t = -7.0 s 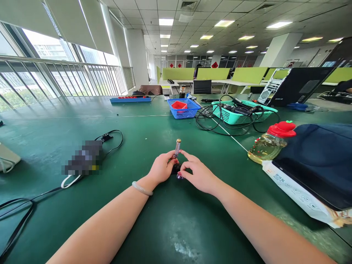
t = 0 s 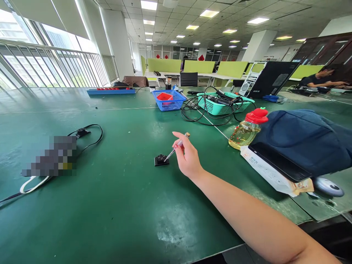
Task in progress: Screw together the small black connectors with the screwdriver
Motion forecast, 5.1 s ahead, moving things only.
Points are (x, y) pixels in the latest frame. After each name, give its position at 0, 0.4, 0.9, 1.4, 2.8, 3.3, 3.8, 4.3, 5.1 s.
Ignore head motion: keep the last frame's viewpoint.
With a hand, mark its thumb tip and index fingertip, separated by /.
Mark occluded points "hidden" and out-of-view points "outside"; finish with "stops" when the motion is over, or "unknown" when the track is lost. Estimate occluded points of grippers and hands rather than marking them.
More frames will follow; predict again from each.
right hand: (177, 145)/(171, 135) (176, 146)/(173, 132) (175, 147)/(178, 129) (177, 145)/(181, 135) (180, 140)/(181, 128) (180, 137)/(183, 132) (182, 138)/(183, 133) (180, 138)/(182, 129) (177, 139)/(181, 133)

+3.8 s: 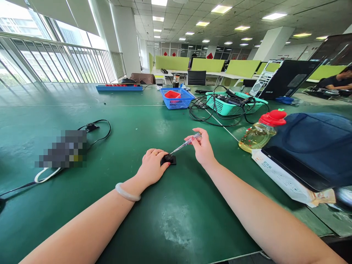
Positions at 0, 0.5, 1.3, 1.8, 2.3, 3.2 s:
right hand: (192, 137)/(193, 131) (190, 137)/(193, 128) (187, 137)/(190, 132) (192, 137)/(194, 131) (187, 138)/(191, 129) (189, 138)/(187, 142)

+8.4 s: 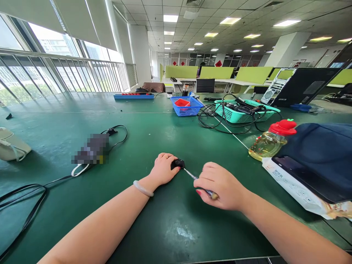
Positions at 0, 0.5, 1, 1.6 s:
clear-handled screwdriver with brass cap: (199, 183) (192, 182) stops
right hand: (199, 187)/(198, 190) (191, 185)/(191, 188) (188, 183)/(188, 184) (188, 180)/(185, 183)

